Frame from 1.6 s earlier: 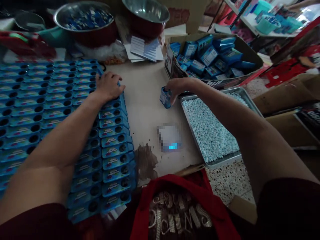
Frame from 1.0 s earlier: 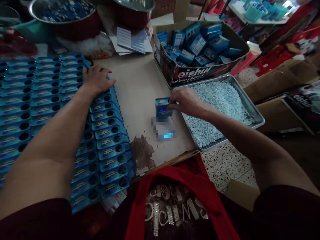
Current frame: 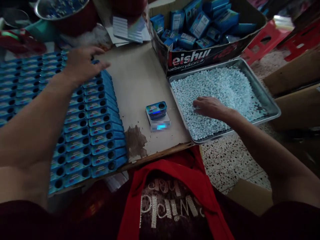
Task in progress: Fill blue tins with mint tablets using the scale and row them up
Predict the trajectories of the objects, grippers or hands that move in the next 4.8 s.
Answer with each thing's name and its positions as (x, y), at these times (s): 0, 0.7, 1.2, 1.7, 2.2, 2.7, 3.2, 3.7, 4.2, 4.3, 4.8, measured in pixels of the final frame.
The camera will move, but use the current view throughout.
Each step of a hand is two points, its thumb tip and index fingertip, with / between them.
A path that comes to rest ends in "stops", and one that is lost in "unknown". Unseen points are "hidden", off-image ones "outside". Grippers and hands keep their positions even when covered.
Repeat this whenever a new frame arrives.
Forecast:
blue mint tin: (157, 110) (157, 110) (157, 110) (157, 110) (157, 110) (157, 110) (157, 110) (157, 110) (157, 110) (155, 109) (108, 39)
left hand: (117, 64)/(108, 53) (157, 124)/(152, 104) (146, 113)/(139, 99) (146, 108)/(141, 99) (149, 101)/(146, 101) (152, 121)/(150, 104) (151, 121)/(150, 107) (148, 120)/(146, 105) (154, 117)/(150, 101) (157, 116)/(154, 100) (114, 50)/(112, 39)
right hand: (196, 110)/(194, 108) (200, 102)/(201, 101) (164, 103)/(159, 108) (161, 101)/(161, 100) (184, 102)/(183, 98) (160, 99)/(165, 94) (160, 101)/(158, 101) (170, 91)/(169, 89) (192, 107)/(192, 109) (191, 106)/(191, 107) (185, 102)/(184, 103)

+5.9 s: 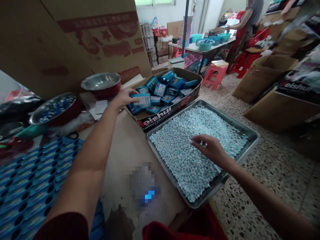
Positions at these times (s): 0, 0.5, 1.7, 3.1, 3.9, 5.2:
blue mint tin: (142, 101) (158, 131) (168, 135) (171, 135) (166, 139) (169, 138)
left hand: (144, 104)/(140, 98) (157, 134)/(154, 122) (169, 140)/(166, 130) (174, 139)/(171, 130) (169, 144)/(164, 133) (172, 143)/(164, 132)
right hand: (190, 142)/(189, 141) (162, 135)/(159, 118) (184, 123)/(186, 122) (190, 103)/(179, 110) (178, 134)/(179, 132) (182, 143)/(181, 138)

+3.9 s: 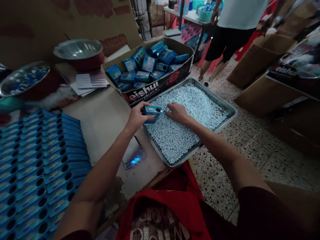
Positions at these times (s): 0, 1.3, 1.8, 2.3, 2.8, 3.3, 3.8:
handful of mint tablets: hidden hidden hidden (172, 102) (172, 101) (179, 95) hidden
left hand: (154, 117)/(150, 107) (156, 115)/(150, 106) (157, 120)/(151, 110) (161, 118)/(156, 109) (162, 117)/(156, 108) (159, 115)/(153, 106) (160, 118)/(154, 108)
right hand: (166, 110)/(167, 109) (169, 118)/(168, 114) (168, 102)/(170, 109) (173, 81)/(164, 88) (166, 81)/(160, 90) (172, 81)/(169, 91) unknown

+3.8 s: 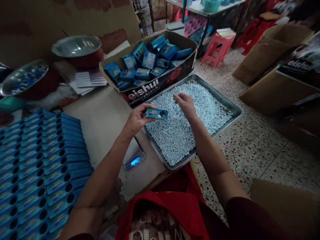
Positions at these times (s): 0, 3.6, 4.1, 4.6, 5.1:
blue mint tin: (157, 114) (116, 154) stops
left hand: (160, 120)/(154, 109) (68, 226)/(52, 220) (115, 182)/(93, 177) (117, 179)/(104, 173) (101, 172)/(97, 167)

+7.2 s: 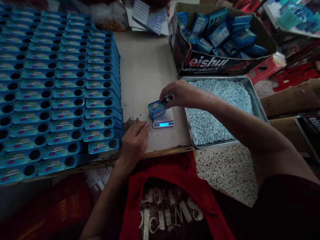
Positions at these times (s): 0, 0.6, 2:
left hand: (146, 129)/(152, 127) (146, 126)/(149, 123) (162, 107)/(153, 97)
right hand: (167, 105)/(160, 103) (180, 95)/(186, 93) (184, 99)/(185, 101)

